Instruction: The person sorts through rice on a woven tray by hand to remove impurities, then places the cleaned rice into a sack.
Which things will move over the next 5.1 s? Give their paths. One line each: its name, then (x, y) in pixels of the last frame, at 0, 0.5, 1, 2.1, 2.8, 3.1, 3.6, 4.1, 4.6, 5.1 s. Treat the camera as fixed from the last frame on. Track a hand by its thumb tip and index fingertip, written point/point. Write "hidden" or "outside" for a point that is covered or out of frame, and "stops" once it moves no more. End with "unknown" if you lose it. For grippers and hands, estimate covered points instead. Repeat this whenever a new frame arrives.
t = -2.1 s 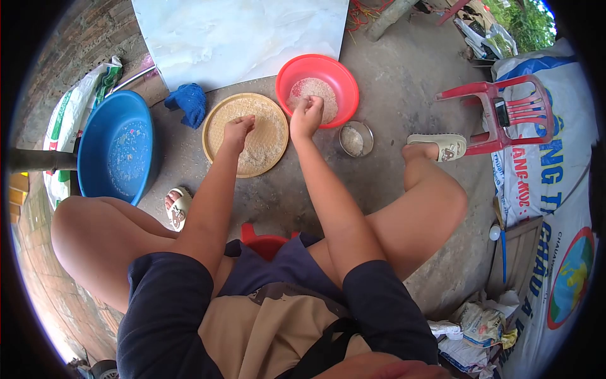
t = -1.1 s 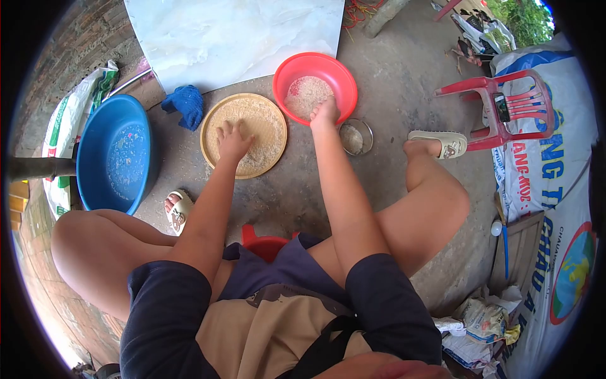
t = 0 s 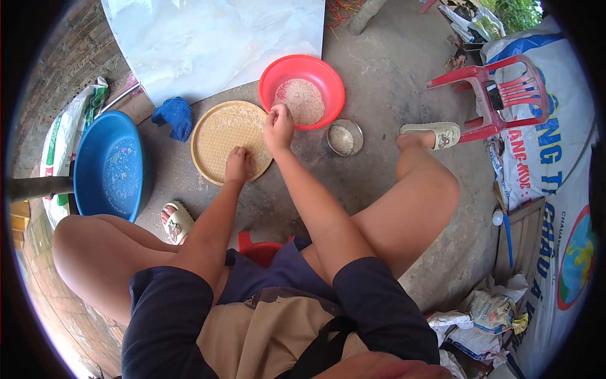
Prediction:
round woven bamboo tray: (233, 143) (233, 143) (233, 143) (233, 143) (236, 144) (225, 137) (277, 35) (309, 32) (268, 4) (314, 35)
left hand: (250, 154)/(248, 152) (221, 125)/(223, 128) (253, 122)/(256, 130) (243, 134)/(242, 132) (198, 151)/(191, 147) (179, 138)/(178, 133) unknown
right hand: (273, 113)/(276, 110) (264, 125)/(266, 124) (260, 118)/(245, 123) (338, 123)/(339, 128) (267, 144)/(279, 138) (264, 126)/(263, 130) (350, 42)/(331, 45) (392, 49)/(369, 46) outside (401, 44)/(380, 42)

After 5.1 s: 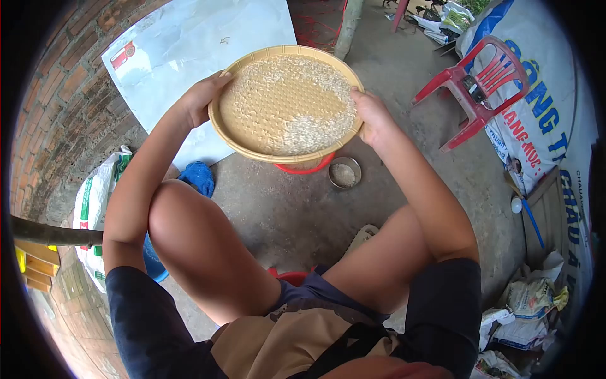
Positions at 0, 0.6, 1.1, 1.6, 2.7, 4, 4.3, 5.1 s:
round woven bamboo tray: (286, 103) (321, 89) (313, 95) (321, 91) (310, 90) (315, 96) (315, 90) (316, 89)
left hand: (232, 73)/(241, 76) (271, 56)/(278, 61) (271, 66)/(278, 70) (270, 65)/(275, 68) (273, 65)/(272, 63) (270, 65)/(277, 74) (269, 59)/(275, 67) (269, 60)/(274, 67)
right hand: (351, 89)/(337, 92) (381, 78)/(372, 78) (372, 85)/(364, 84) (377, 83)/(367, 83) (368, 84)/(360, 83) (374, 92)/(366, 89) (373, 90)/(365, 86) (374, 85)/(365, 84)

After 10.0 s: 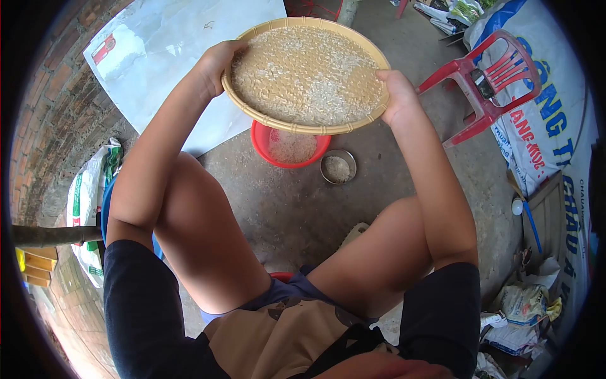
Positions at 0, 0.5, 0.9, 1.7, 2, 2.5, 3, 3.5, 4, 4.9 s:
round woven bamboo tray: (306, 75) (302, 78) (304, 78) (305, 78) (302, 78) (312, 75) (305, 77) (303, 78) (223, 94) (159, 132)
left hand: (246, 44)/(256, 53) (246, 47)/(257, 57) (249, 47)/(260, 59) (245, 48)/(256, 58) (245, 47)/(256, 58) (245, 46)/(255, 56) (246, 47)/(258, 56) (235, 55)/(246, 65) (158, 79)/(172, 81) (104, 139)/(115, 131)

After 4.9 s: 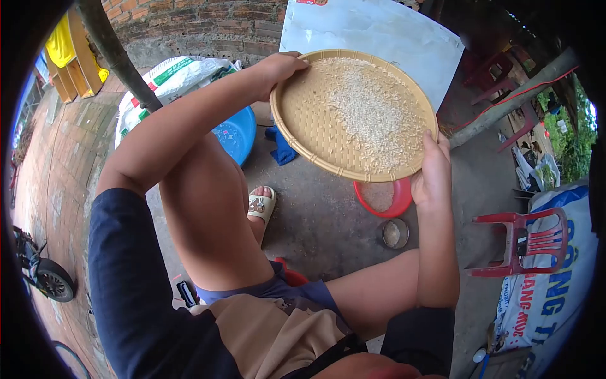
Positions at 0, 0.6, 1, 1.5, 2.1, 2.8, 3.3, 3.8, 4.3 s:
round woven bamboo tray: (354, 115) (352, 122) (373, 104) (315, 173) (305, 183) stops
left hand: (310, 70)/(315, 73) (306, 87)/(310, 88) (328, 73)/(325, 78) (284, 154)/(281, 154) (305, 176)/(295, 160) (319, 162)/(315, 169) (348, 158)/(348, 170) (323, 183)/(321, 169) (330, 203)/(335, 193)
right hand: (432, 133)/(424, 126) (419, 141)/(410, 134) (423, 118)/(416, 113) (349, 176)/(353, 171) (338, 196)/(343, 188) (339, 189)/(339, 188) (345, 168)/(342, 164) (414, 216)/(407, 212) (403, 207)/(405, 211)

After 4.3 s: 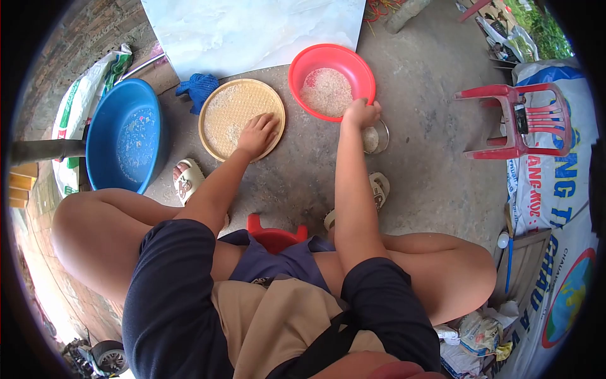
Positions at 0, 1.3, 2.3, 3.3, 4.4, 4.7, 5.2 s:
round woven bamboo tray: (241, 120) (241, 120) (241, 120) (242, 121) (242, 104) (230, 92) (266, 52)
red plastic basin: (331, 82) (331, 82) (331, 82) (331, 82) (331, 82) (331, 82) (344, 82)
left hand: (273, 131)/(275, 118) (252, 132)/(244, 112) (253, 88)/(254, 100) (201, 122)/(195, 120) (194, 109)/(193, 109) (187, 96)/(194, 96) (217, 57)/(225, 56)
right hand: (366, 102)/(370, 106) (387, 117)/(385, 119) (260, 101)/(246, 104) (286, 87)/(293, 88) (278, 104)/(280, 106) (274, 93)/(268, 101) (325, 104)/(317, 101)

